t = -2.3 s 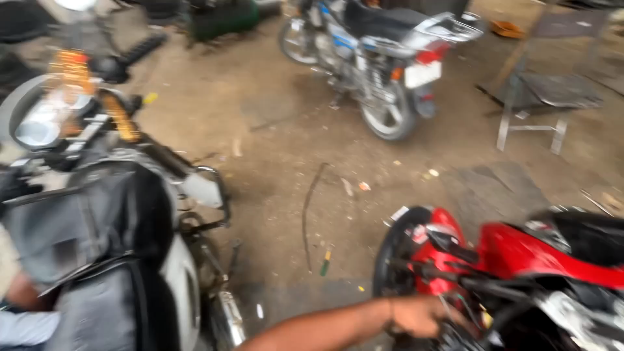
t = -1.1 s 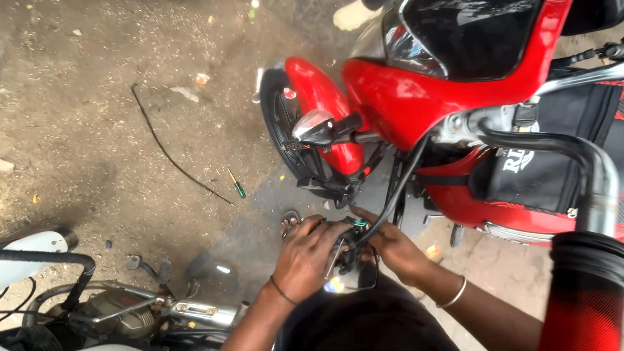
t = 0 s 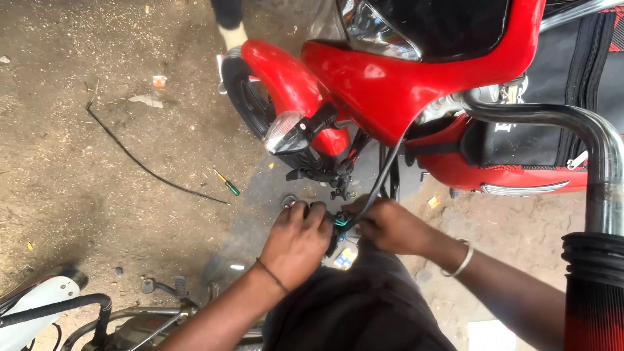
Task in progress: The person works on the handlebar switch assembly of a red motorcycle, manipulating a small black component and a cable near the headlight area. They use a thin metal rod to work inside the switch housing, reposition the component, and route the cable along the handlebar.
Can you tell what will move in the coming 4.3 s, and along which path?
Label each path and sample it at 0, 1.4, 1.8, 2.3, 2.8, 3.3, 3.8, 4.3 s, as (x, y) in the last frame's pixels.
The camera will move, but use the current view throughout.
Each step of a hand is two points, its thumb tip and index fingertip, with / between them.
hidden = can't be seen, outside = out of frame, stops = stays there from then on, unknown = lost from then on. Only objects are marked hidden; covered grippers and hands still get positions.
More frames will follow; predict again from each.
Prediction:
black handlebar switch housing: (334, 232) (382, 277) (380, 269) (392, 269) (389, 265) (360, 270) (353, 269) (359, 294)
black control cable with bare wire end: (357, 234) (426, 261) (415, 252) (433, 261) (417, 256) (389, 231) (392, 251) (399, 271)
left hand: (318, 237)/(320, 224) (387, 275)/(398, 244) (381, 264)/(386, 240) (378, 264)/(388, 241) (374, 263)/(379, 242) (351, 254)/(368, 241) (353, 258)/(363, 239) (328, 304)/(373, 259)
right hand: (361, 226)/(348, 209) (437, 269)/(430, 255) (422, 260)/(417, 246) (404, 235)/(397, 243) (431, 248)/(414, 234) (400, 243)/(389, 247) (411, 266)/(399, 244) (420, 273)/(410, 261)

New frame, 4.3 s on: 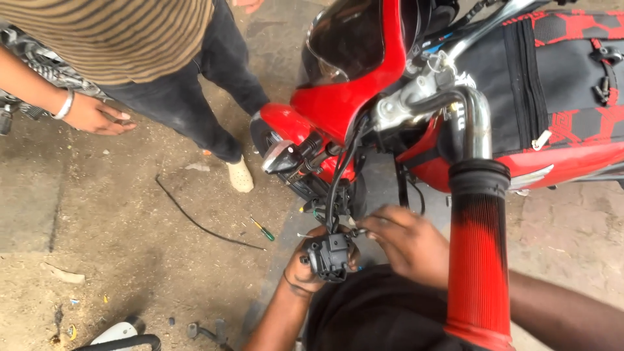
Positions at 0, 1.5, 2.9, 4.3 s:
black handlebar switch housing: (329, 256) (315, 244) (326, 243) (356, 254)
black control cable with bare wire end: (359, 232) (332, 220) (356, 227) (376, 239)
left hand: (298, 259)/(345, 232) (316, 239)/(323, 223) (329, 234)/(334, 224) (343, 243)/(355, 228)
right hand: (379, 234)/(366, 222) (343, 228)/(331, 216) (375, 233)/(370, 227) (402, 248)/(397, 238)

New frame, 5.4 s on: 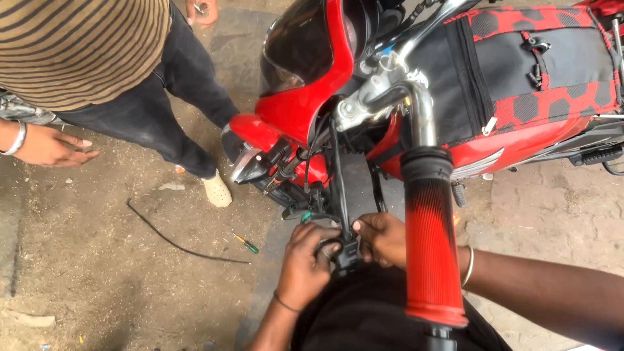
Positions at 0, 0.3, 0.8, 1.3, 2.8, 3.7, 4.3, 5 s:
black handlebar switch housing: (346, 253) (343, 250) (349, 259) (306, 261) (348, 256) (325, 263) (285, 264) (290, 267)
black control cable with bare wire end: (359, 237) (356, 234) (366, 241) (336, 247) (364, 237) (349, 237) (369, 233) (347, 235)
left hand: (333, 246)/(334, 234) (332, 246)/(329, 231) (332, 256)/(336, 241) (301, 262)/(311, 241) (337, 252)/(334, 234) (328, 254)/(336, 240) (283, 259)/(289, 241) (291, 260)/(302, 243)
right hand: (353, 222)/(352, 241) (353, 223)/(349, 231) (377, 252)/(380, 250) (353, 256)/(349, 252) (379, 248)/(370, 229) (356, 242)/(356, 245) (390, 238)/(383, 218) (352, 236)/(345, 232)

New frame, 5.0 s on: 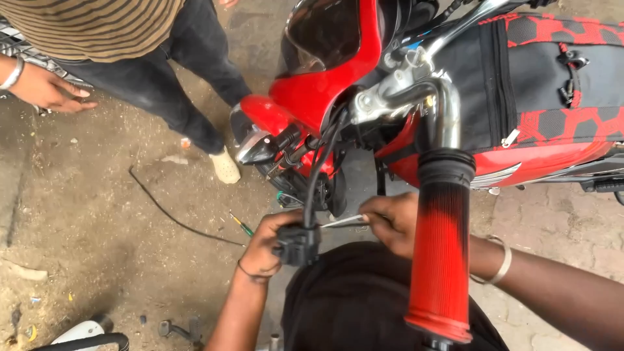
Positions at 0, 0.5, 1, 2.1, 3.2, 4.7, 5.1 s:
black handlebar switch housing: (297, 245) (299, 247) (302, 239) (317, 235) (266, 208) (291, 211) (284, 209)
black control cable with bare wire end: (361, 219) (361, 215) (365, 219) (366, 238) (323, 227) (302, 240) (304, 238)
left hand: (299, 238)/(312, 223) (294, 234)/(309, 220) (301, 232)/(311, 217) (316, 241)/(309, 199) (263, 208)/(280, 202) (283, 201)/(296, 207) (271, 200)/(283, 208)
right hand: (367, 221)/(359, 216) (364, 224)/(357, 215) (369, 234)/(362, 222) (348, 230)/(341, 222) (336, 241)/(328, 225) (306, 248)/(305, 246) (307, 247)/(306, 244)

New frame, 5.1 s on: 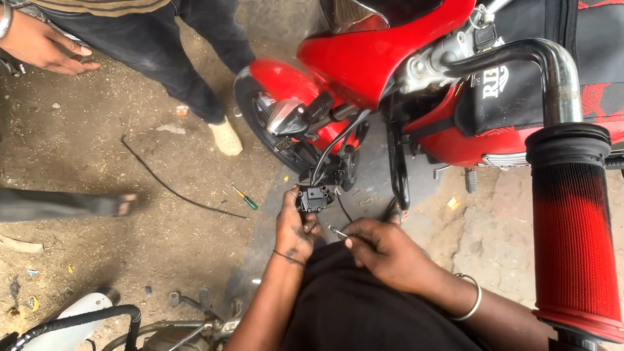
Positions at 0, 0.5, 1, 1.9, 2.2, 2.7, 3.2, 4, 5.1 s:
black handlebar switch housing: (314, 199) (316, 178) (330, 174) (330, 174) (330, 174) (330, 174) (330, 174) (330, 174) (337, 191)
black control cable with bare wire end: (342, 233) (348, 231) (353, 245) (364, 245) (355, 247) (350, 256) (358, 260) (383, 250) (386, 199)
left hand: (293, 187)/(305, 196) (305, 190)/(309, 193) (342, 247)/(342, 236) (321, 248)/(316, 238) (336, 266)/(337, 241) (335, 265)/(334, 250) (348, 268)/(346, 259) (332, 243)/(336, 233) (352, 198)/(335, 190)
right hand: (348, 244)/(344, 240) (358, 240)/(349, 241) (367, 253)/(350, 227) (387, 253)/(373, 238) (374, 254)/(361, 234) (366, 263)/(354, 246) (371, 265)/(360, 248) (404, 260)/(397, 257) (382, 201)/(386, 197)

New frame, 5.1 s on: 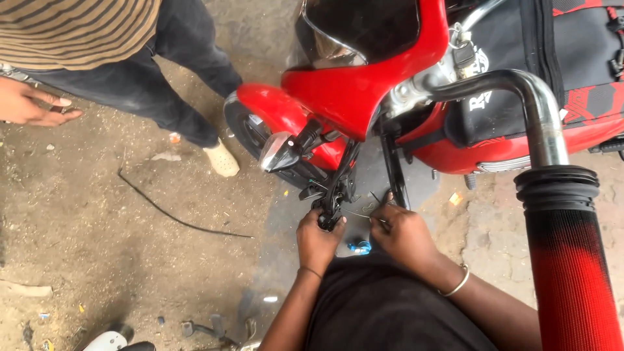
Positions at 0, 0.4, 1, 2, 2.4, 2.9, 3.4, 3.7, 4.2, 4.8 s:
black handlebar switch housing: (328, 214) (325, 218) (320, 218) (326, 233) (314, 229) (299, 231) (299, 253) (310, 255) (315, 268) (315, 250)
black control cable with bare wire end: (376, 220) (372, 218) (348, 217) (344, 221) (336, 225) (324, 220) (326, 235) (331, 232) (339, 239) (341, 232)
left hand: (343, 219)/(326, 212) (342, 228)/(311, 196) (336, 232)/(303, 198) (314, 225)/(318, 222) (296, 220)/(288, 220) (285, 237)/(283, 243) (277, 232)/(292, 225) (310, 235)/(310, 230) (314, 244)/(312, 234) (318, 244)/(312, 231)
right hand: (373, 223)/(376, 219) (369, 223)/(370, 216) (353, 219)/(354, 212) (348, 232)/(345, 208) (342, 242)/(335, 231) (332, 225)/(326, 215) (335, 244)/(327, 228) (337, 239)/(333, 227) (345, 248)/(342, 234) (335, 227)/(333, 241)

